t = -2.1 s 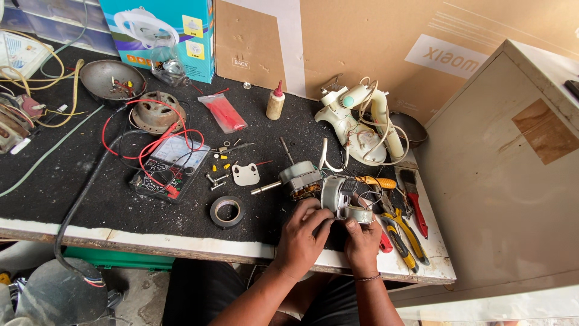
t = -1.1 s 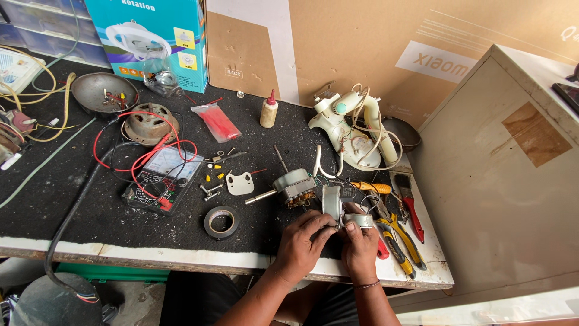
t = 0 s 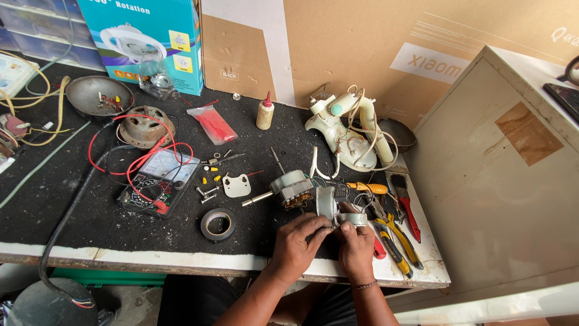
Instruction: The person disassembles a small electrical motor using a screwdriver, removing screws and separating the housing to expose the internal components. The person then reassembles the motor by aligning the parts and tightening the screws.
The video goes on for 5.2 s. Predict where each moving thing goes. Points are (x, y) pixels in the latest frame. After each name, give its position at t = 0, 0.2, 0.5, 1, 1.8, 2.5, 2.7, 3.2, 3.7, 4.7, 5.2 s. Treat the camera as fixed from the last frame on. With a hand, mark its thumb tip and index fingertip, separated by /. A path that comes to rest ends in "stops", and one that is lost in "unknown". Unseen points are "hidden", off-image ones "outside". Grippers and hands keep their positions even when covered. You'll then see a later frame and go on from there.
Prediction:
silver motor end housing with small attached motor: (334, 206) (333, 206) (333, 205) (337, 205) (335, 204) (329, 206) (325, 204) (321, 202) (324, 233) (315, 234) (317, 233)
red-handled screwdriver: (378, 248) (378, 248) (378, 248) (378, 248) (378, 248) (378, 248) (378, 248) (367, 226) (389, 220) (361, 283) (358, 288)
left hand: (329, 227)/(330, 226) (329, 226)/(330, 224) (331, 227)/(329, 225) (325, 227)/(319, 219) (320, 222)/(317, 217) (321, 226)/(328, 225) (317, 223)/(323, 223) (313, 226)/(318, 221) (310, 250)/(309, 249) (305, 241)/(307, 229) (309, 246)/(314, 238)
right hand: (344, 224)/(344, 205) (342, 223)/(341, 205) (346, 223)/(342, 204) (349, 220)/(348, 202) (337, 222)/(347, 202) (338, 229)/(345, 203) (361, 223)/(345, 195) (362, 238)/(368, 217) (394, 232)/(394, 218) (369, 304)/(371, 275) (369, 310)/(371, 281)

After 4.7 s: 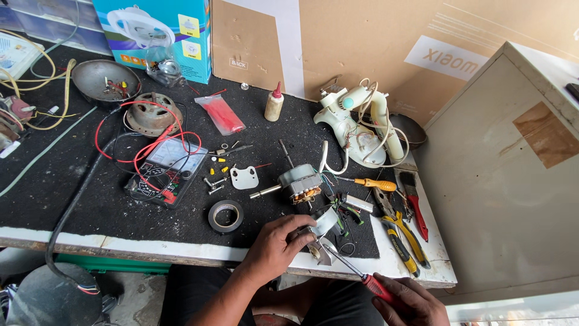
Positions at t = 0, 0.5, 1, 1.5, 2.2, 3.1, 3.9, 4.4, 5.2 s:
left hand: (313, 237)/(315, 225) (317, 242)/(322, 234) (319, 243)/(325, 236) (320, 245)/(326, 239) stops
right hand: (375, 301)/(378, 272) (374, 307)/(378, 278) (368, 315)/(371, 291) (383, 295)/(364, 297) (376, 298)/(372, 278) (373, 293)/(376, 269) (377, 293)/(366, 277) (375, 291)/(370, 269) (383, 287)/(371, 287)

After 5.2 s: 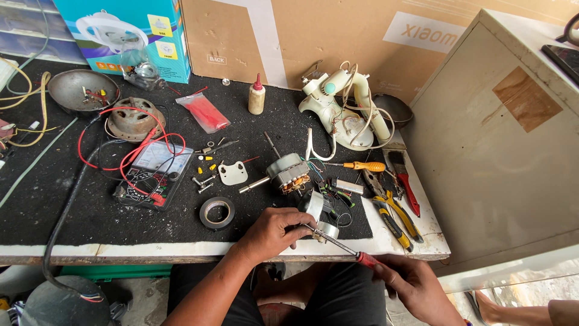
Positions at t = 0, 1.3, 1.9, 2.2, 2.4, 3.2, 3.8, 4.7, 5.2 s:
red-handled screwdriver: (361, 257) (382, 262) (339, 229) (338, 230) (337, 230) (340, 230) (339, 230) (357, 265) (349, 267)
left hand: (310, 231)/(315, 227) (311, 230)/(314, 223) (308, 226)/(312, 225) (310, 228)/(313, 223) (311, 229)/(313, 225) (316, 234)/(316, 225) (322, 239)/(312, 214) (296, 219)/(297, 215) (299, 221)/(299, 217)
right hand: (376, 264)/(366, 266) (363, 265)/(371, 255) (325, 242)/(329, 227) (324, 241)/(330, 224) (324, 242)/(331, 227) (326, 242)/(331, 229) (327, 241)/(335, 221) (370, 290)/(365, 271) (360, 294)/(360, 266)

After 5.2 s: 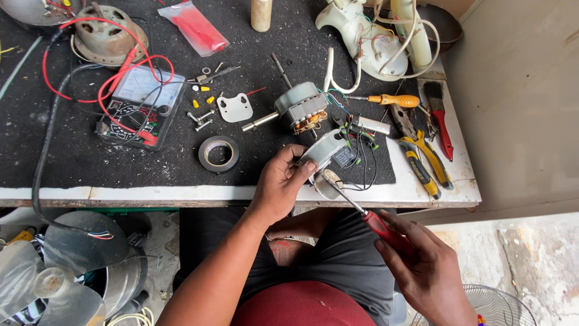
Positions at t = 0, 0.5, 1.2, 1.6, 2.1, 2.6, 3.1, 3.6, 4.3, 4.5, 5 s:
left hand: (313, 165)/(313, 160) (317, 170)/(315, 165) (319, 171)/(316, 166) (318, 170)/(316, 166) (321, 170)/(317, 167) (321, 170)/(317, 168) (315, 163)/(314, 174) (321, 164)/(311, 180) (320, 162)/(316, 177) stops
right hand: (380, 245)/(382, 216) (375, 248)/(373, 216) (378, 248)/(375, 216) (376, 249)/(372, 218) (378, 246)/(374, 220) (370, 249)/(367, 224) (383, 242)/(361, 228) (372, 241)/(363, 221) (383, 221)/(375, 207) (379, 227)/(390, 201) (387, 221)/(376, 208)

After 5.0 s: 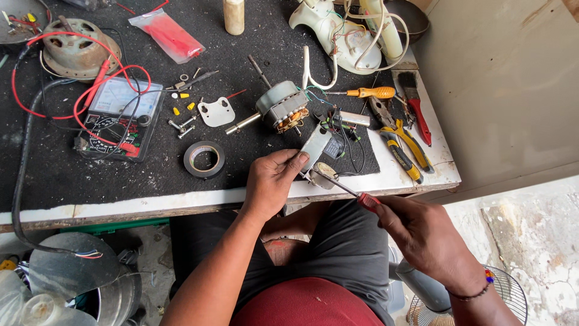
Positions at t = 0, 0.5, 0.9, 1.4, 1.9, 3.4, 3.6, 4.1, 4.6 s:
red-handled screwdriver: (363, 198) (364, 190) (364, 193) (364, 189) (364, 190) (364, 186) stops
left hand: (305, 158)/(302, 174) (301, 155)/(293, 175) (302, 155)/(299, 173) (299, 154)/(296, 173) (301, 154)/(300, 170) (297, 153)/(303, 162) (299, 153)/(299, 170) (297, 153)/(301, 165) (298, 152)/(303, 163)
right hand: (374, 209)/(363, 199) (379, 204)/(369, 184) (372, 207)/(369, 194) (373, 199)/(363, 184) (373, 206)/(371, 179) (376, 204)/(374, 170) (377, 193)/(363, 184) stops

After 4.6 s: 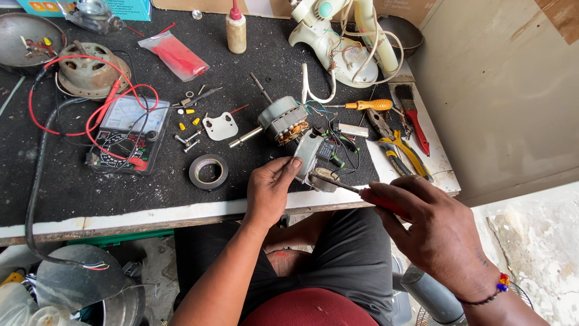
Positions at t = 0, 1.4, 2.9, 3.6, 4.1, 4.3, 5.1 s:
silver motor end housing with small attached motor: (310, 159) (310, 155) (323, 154) (323, 154) (323, 156) stops
red-handled screwdriver: (364, 194) (343, 172) (329, 166) (332, 165) (328, 168) (330, 167) (357, 149)
left hand: (298, 163)/(304, 174) (299, 159)/(304, 159) (313, 166)/(315, 170) (311, 167)/(314, 171) (313, 167)/(315, 173) (314, 166)/(316, 172) (313, 169)/(312, 157)
right hand: (377, 204)/(364, 193) (320, 182)/(339, 181) (322, 184)/(331, 176) (325, 185)/(333, 169) (323, 185)/(331, 172) (323, 184)/(330, 169) (330, 177)/(342, 162)

